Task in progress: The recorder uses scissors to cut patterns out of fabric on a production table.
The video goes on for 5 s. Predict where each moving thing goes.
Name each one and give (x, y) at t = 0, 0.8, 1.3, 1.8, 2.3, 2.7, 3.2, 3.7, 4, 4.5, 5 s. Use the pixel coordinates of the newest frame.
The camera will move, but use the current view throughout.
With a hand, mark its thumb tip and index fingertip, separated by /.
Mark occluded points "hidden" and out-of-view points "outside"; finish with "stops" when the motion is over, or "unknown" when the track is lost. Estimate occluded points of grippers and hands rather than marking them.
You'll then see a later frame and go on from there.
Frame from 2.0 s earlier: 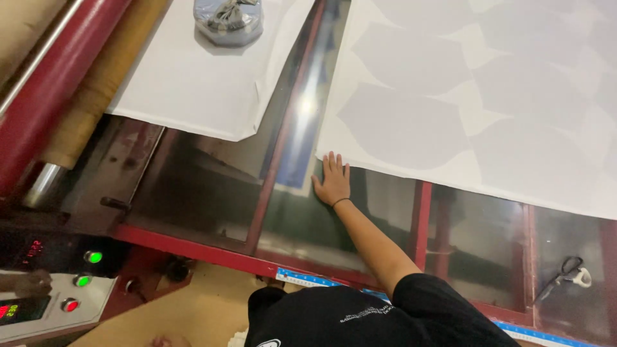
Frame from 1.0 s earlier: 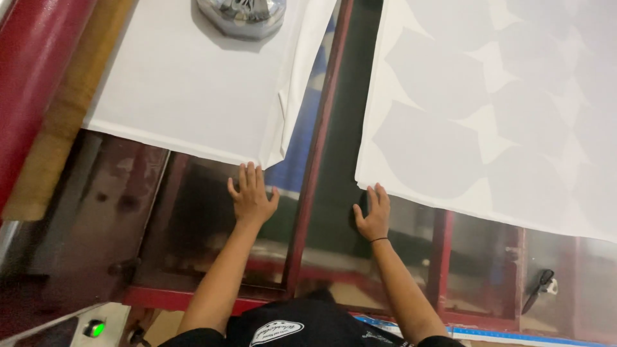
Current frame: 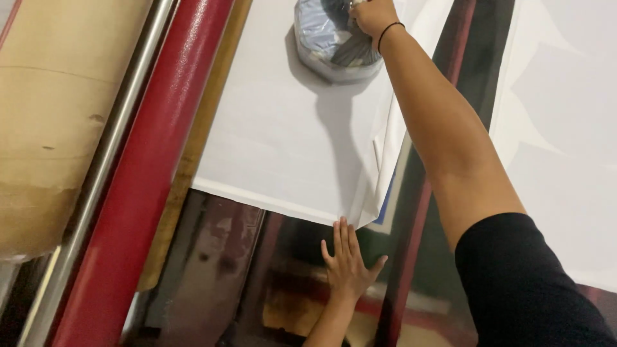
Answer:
round weight wrapped in knotted blue cloth: (338, 37) (353, 60) stops
left hand: (385, 255)/(348, 222) (390, 264)/(353, 228) outside/(419, 327) outside outside outside outside outside outside outside outside
right hand: (354, 6)/(355, 11) (442, 276)/(454, 255) outside outside outside outside outside outside outside outside outside

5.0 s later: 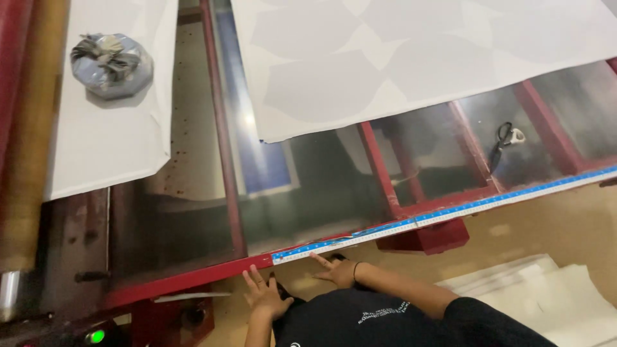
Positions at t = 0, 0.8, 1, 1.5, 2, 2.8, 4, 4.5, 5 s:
round weight wrapped in knotted blue cloth: (112, 66) (112, 66) (112, 66) (112, 66) (112, 66) (118, 77) (204, 244) (216, 251) (206, 253)
left hand: (294, 299)/(270, 269) (336, 286)/(300, 260) (338, 283)/(306, 258) (310, 254)/(310, 239) (195, 217)/(198, 209) (175, 162)/(153, 158) (157, 223)/(147, 220) (246, 285)/(208, 280) (246, 252)/(212, 237)
right hand: (331, 290)/(313, 272) (402, 258)/(390, 253) (392, 258)/(385, 253) (381, 257)/(388, 243) (242, 225)/(253, 219) (105, 73)/(112, 58) (177, 235)/(182, 230) (196, 247)/(203, 240) (403, 229)/(451, 216)

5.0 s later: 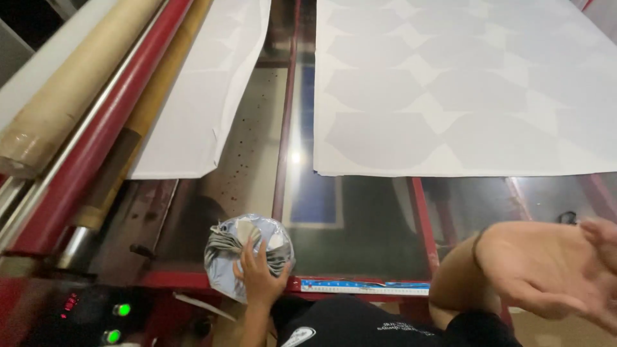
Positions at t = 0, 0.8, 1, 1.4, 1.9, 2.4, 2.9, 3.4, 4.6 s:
round weight wrapped in knotted blue cloth: (249, 256) (266, 252) (266, 252) (266, 252) (266, 252) (266, 252) (254, 254) stops
left hand: (289, 265)/(262, 240) (265, 172)/(250, 165) (239, 159)/(216, 155) (229, 158)/(205, 159) (232, 161)/(211, 154) (247, 199)/(230, 190) (265, 243)/(247, 233) (264, 244)/(247, 232) (265, 252)/(251, 240)
right hand: (498, 246)/(566, 233) (338, 230)/(339, 220) (338, 223)/(341, 219) (336, 219)/(339, 216) (336, 221)/(340, 218) (337, 222)/(341, 219) (339, 223)/(343, 222) (340, 225)/(343, 222) (340, 321)/(347, 287)

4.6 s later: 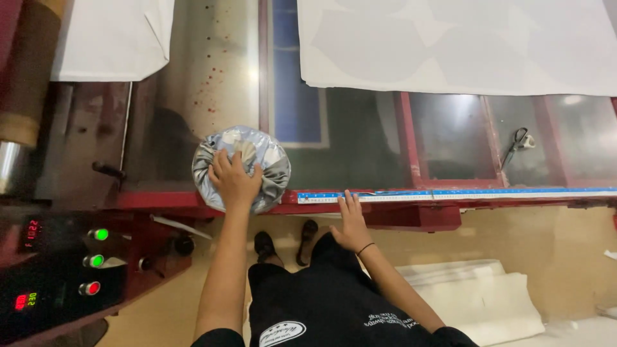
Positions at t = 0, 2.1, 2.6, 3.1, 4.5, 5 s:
round weight wrapped in knotted blue cloth: (242, 169) (231, 179) (239, 171) (243, 172) (233, 175) (239, 176)
scissors with black and white handles: (517, 145) (517, 145) (517, 145) (517, 145) (501, 153) (501, 152)
left hand: (257, 166)/(238, 154) (255, 182)/(229, 189) (270, 179)/(240, 187) (279, 181)/(247, 187) stops
right hand: (332, 226)/(339, 196) (387, 177)/(374, 184) (396, 170)/(381, 179) (405, 171)/(389, 168) (486, 149)/(507, 139) (481, 154)/(499, 147)

